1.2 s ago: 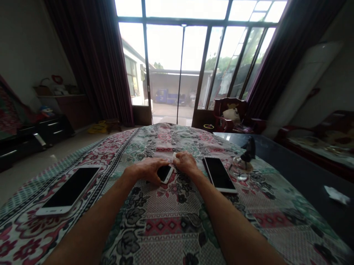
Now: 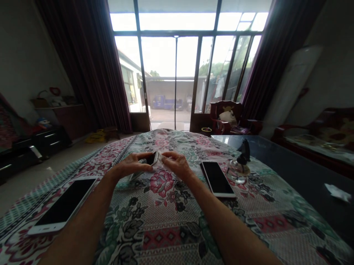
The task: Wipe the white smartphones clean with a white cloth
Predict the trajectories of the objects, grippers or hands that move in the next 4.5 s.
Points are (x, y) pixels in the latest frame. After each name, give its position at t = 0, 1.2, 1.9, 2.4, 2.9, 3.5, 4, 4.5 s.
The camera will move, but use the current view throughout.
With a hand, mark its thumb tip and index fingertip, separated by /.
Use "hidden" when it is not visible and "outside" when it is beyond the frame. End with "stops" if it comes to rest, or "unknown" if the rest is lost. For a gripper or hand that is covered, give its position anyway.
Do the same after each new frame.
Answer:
white smartphone: (145, 162) (146, 163) (146, 162) (145, 163) (148, 165) (150, 177) stops
white cloth: (159, 158) (160, 160) (165, 157) (157, 160) (161, 164) (169, 159) (190, 199) (186, 225)
left hand: (153, 168)/(156, 154) (151, 170)/(156, 156) (149, 169)/(155, 157) (149, 169)/(154, 156) (150, 172)/(156, 159) (152, 183)/(158, 164) (137, 166)/(139, 162) (125, 171)/(130, 164)
right hand: (163, 158)/(160, 157) (162, 164)/(158, 163) (168, 160)/(163, 159) (161, 164)/(156, 163) (166, 168)/(160, 170) (171, 162)/(168, 163) (175, 184)/(170, 188) (172, 197)/(171, 205)

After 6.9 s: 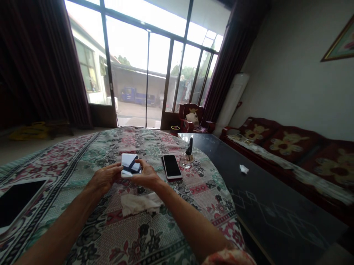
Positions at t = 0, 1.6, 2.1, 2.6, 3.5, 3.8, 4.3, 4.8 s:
white smartphone: (130, 165) (171, 166) stops
white smartphone: (15, 202) (15, 202) (15, 202) (15, 202) (10, 206) (15, 205) (66, 196) (116, 191)
left hand: (123, 168)/(125, 163) (169, 171)/(170, 171) (169, 172)/(169, 171) (154, 161)/(152, 160) (16, 221)/outside (16, 222)/outside (64, 217)/(49, 196) (122, 208)/(107, 188)
right hand: (130, 180)/(134, 162) (178, 179)/(176, 166) (178, 180)/(175, 167) (177, 178)/(177, 165) (46, 190)/(41, 178) (39, 187)/(39, 175) (91, 176)/(87, 168) (127, 177)/(124, 170)

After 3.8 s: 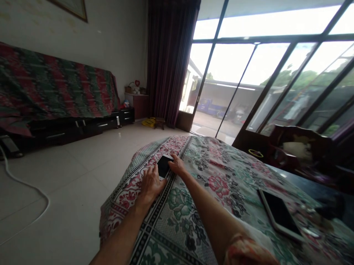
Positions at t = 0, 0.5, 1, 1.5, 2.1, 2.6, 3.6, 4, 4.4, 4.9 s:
white smartphone: (163, 167) (183, 178) (214, 197) (216, 199) stops
white cloth: (256, 238) (256, 238) (256, 238) (230, 219) (235, 214) (226, 209) (224, 200) (224, 188) (224, 203) (225, 189)
left hand: (164, 178)/(157, 164) (184, 192)/(179, 173) (221, 218)/(210, 190) (222, 222)/(211, 191) (212, 212)/(212, 194) (215, 218)/(212, 198) (214, 216)/(213, 196) stops
right hand: (170, 163)/(170, 155) (196, 172)/(192, 164) (225, 191)/(220, 181) (234, 235)/(226, 221) (242, 221)/(232, 214) (222, 213)/(217, 206) (217, 201)/(209, 198) (217, 183)/(211, 181) (220, 203)/(213, 202) (218, 184)/(211, 181)

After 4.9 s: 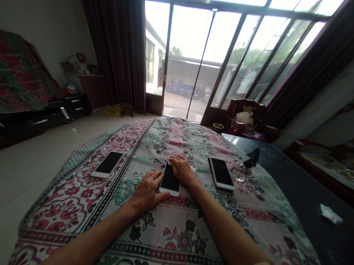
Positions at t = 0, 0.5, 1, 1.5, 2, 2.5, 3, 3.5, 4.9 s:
white smartphone: (171, 177) (175, 173) (176, 170) (176, 168) (177, 167) (178, 166) (178, 166) (177, 166) (174, 167)
white cloth: (180, 165) (178, 175) (182, 161) (182, 165) (184, 159) (184, 166) (183, 165) (186, 158) (181, 159)
left hand: (169, 193)/(167, 176) (171, 190)/(169, 177) (174, 187)/(171, 168) (175, 184)/(173, 164) (171, 180)/(175, 165) (171, 179)/(173, 165) (171, 179)/(173, 163) (168, 179)/(173, 163) (166, 179)/(170, 163)
right hand: (172, 163)/(167, 162) (177, 177)/(169, 177) (178, 158)/(172, 156) (178, 166)/(171, 164) (181, 157)/(175, 155) (176, 166)/(168, 165) (180, 163)/(173, 162) (184, 156)/(178, 154) (177, 157)/(171, 158)

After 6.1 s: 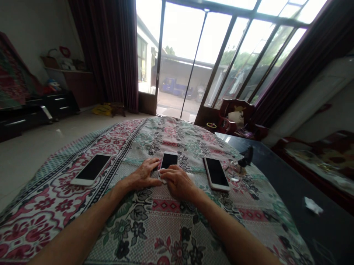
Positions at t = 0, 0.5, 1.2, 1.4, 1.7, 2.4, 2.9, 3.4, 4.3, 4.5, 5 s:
white cloth: (170, 177) (174, 159) (169, 178) (175, 175) (171, 179) (184, 176) (171, 176) (178, 183) (179, 171) (186, 164) (173, 182)
right hand: (167, 180)/(158, 182) (170, 158)/(163, 159) (168, 179)/(160, 182) (178, 176)/(171, 182) (169, 181)/(162, 185) (190, 176)/(180, 176) (175, 176)/(167, 178) (184, 180)/(175, 185) (173, 172)/(167, 173) (183, 164)/(175, 159) (172, 180)/(165, 184)

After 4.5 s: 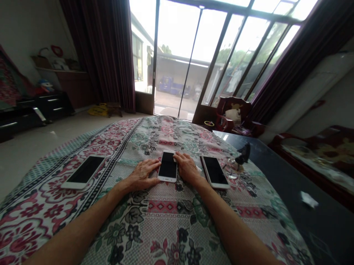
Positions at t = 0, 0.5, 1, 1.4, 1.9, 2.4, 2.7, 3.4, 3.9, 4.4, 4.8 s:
white cloth: (183, 163) (169, 182) (176, 156) (168, 177) (174, 153) (173, 157) (174, 165) (176, 181) (176, 162) (176, 180) (169, 176)
right hand: (179, 163)/(171, 158) (168, 180)/(161, 184) (174, 156)/(168, 157) (170, 177)/(163, 183) (174, 153)/(168, 153) (166, 157)/(160, 157) (164, 165)/(157, 165) (165, 184)/(157, 184) (172, 161)/(166, 161) (167, 182)/(158, 183) (164, 175)/(156, 175)

